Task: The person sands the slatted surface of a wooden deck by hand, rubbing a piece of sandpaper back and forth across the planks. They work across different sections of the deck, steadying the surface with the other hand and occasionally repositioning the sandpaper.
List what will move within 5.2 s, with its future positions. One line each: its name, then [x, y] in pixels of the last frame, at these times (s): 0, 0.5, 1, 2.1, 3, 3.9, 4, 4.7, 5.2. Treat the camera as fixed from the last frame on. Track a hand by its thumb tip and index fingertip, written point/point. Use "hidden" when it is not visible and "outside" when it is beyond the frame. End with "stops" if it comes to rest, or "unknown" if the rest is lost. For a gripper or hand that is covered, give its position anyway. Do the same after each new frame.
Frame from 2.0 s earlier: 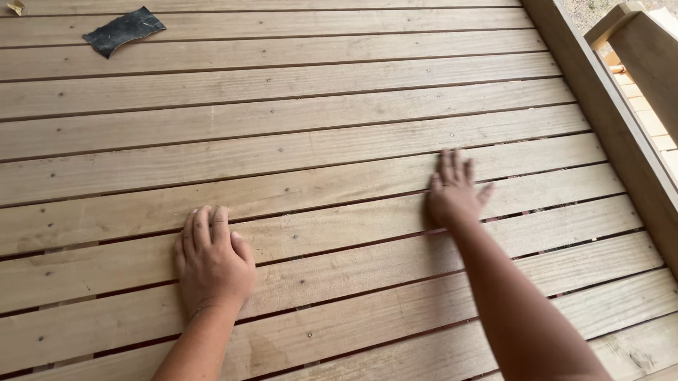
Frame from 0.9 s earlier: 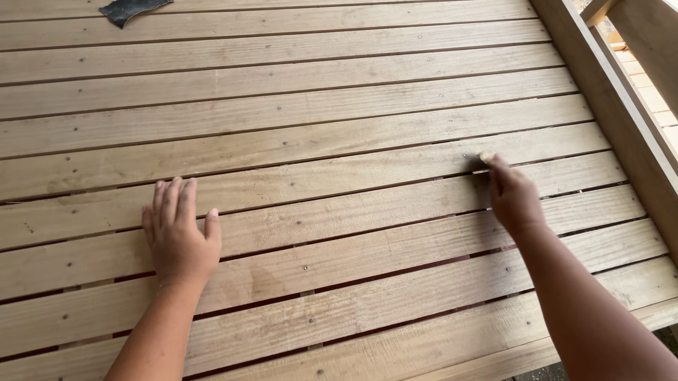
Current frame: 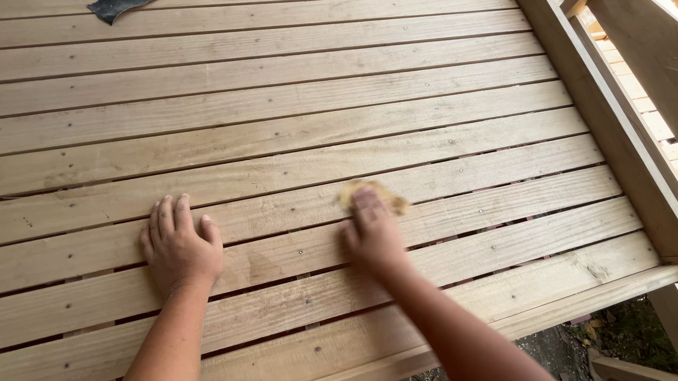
tan piece of sandpaper: [371, 197] [448, 195] [465, 200] [385, 228] [441, 228] [431, 248] [498, 242] [355, 247] [354, 240]
left hand: [204, 218]/[180, 196] [206, 213]/[184, 188] [221, 217]/[198, 186] [243, 241]/[223, 211] [235, 244]/[216, 216] [236, 244]/[218, 215] [238, 244]/[220, 216] [266, 248]/[265, 209] [267, 252]/[266, 212]
right hand: [352, 222]/[367, 195] [410, 203]/[426, 184] [429, 204]/[443, 185] [371, 252]/[375, 228] [413, 244]/[423, 225] [409, 268]/[414, 243] [463, 242]/[474, 225] [309, 271]/[339, 240] [310, 261]/[342, 233]

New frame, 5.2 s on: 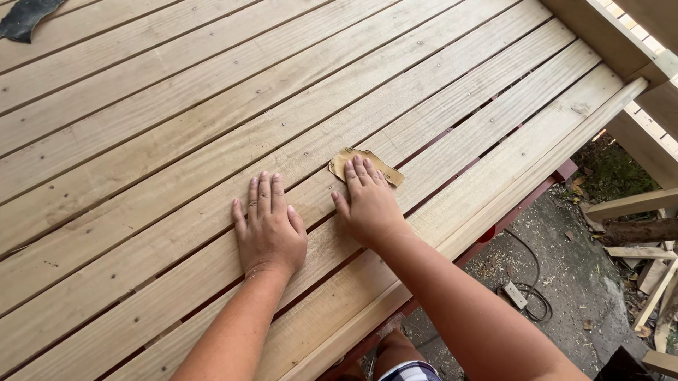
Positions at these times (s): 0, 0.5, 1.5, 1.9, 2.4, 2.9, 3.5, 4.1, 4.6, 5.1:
tan piece of sandpaper: [363, 168] [361, 167] [370, 175] [390, 163] [407, 163] [425, 181] [459, 121] [385, 124] [305, 138] [178, 162]
left hand: [288, 210]/[272, 175] [288, 209]/[271, 175] [288, 211]/[271, 175] [286, 211]/[270, 176] [283, 214]/[267, 178] [274, 219]/[259, 183] [271, 216]/[257, 181] [233, 217]/[210, 191] [83, 217]/[38, 199] [93, 225]/[49, 207]
right hand: [332, 202]/[349, 168] [329, 199]/[347, 167] [339, 203]/[356, 176] [354, 187]/[371, 161] [369, 182]/[390, 156] [389, 199]/[409, 172] [420, 137]/[438, 115] [345, 151]/[365, 120] [274, 169]/[296, 137] [178, 191]/[179, 160]

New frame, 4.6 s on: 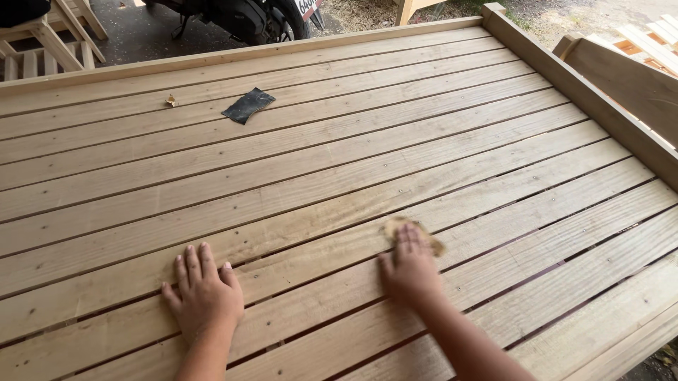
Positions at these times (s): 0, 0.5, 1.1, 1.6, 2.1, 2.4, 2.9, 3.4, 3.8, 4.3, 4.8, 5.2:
tan piece of sandpaper: [412, 235] [305, 232] [289, 252] [279, 253] [278, 263] [250, 217] [265, 218] [297, 272] [286, 271] [285, 240] [243, 291] [294, 266]
left hand: [225, 262]/[198, 239] [229, 271]/[203, 247] [223, 268]/[203, 247] [224, 266]/[204, 246] [224, 267]/[204, 245] [225, 267]/[204, 246] [226, 268]/[204, 246] [224, 267]/[201, 246] [318, 287]/[321, 255] [312, 236]/[307, 214] [295, 267]/[273, 244] [324, 278]/[303, 256]
right hand: [380, 256]/[401, 232] [300, 257]/[304, 230] [275, 288]/[274, 253] [267, 286]/[265, 251] [260, 293]/[259, 259] [242, 254]/[242, 225] [255, 255]/[257, 225] [307, 286]/[301, 257] [406, 207]/[423, 185] [398, 213]/[421, 190] stops

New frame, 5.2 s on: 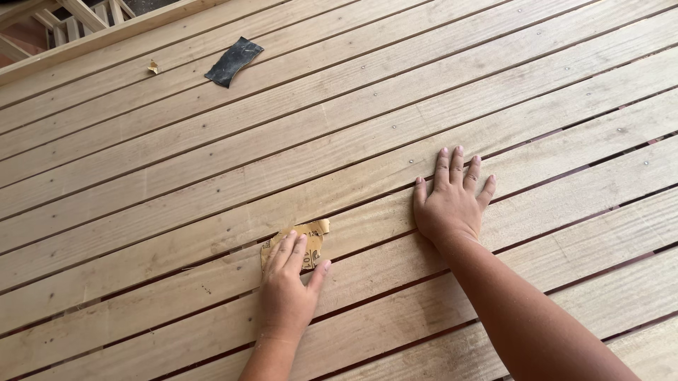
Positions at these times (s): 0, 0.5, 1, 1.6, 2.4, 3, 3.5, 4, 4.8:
tan piece of sandpaper: [296, 244] [248, 235] [245, 228] [207, 252] [334, 195] [325, 199] [216, 245] [351, 175] [227, 177]
left hand: [328, 258]/[305, 233] [246, 248]/[242, 241] [278, 232]/[267, 210] [239, 248]/[241, 227] [346, 211]/[356, 204] [337, 210]/[348, 203] [242, 248]/[254, 233] [359, 192]/[364, 181] [250, 172]/[250, 160]
right hand: [421, 180]/[447, 149] [425, 186]/[457, 152] [424, 188]/[458, 155] [428, 187]/[459, 155] [428, 188]/[459, 155] [428, 189]/[459, 156] [429, 190]/[459, 156] [435, 186]/[464, 153] [433, 184]/[461, 152]

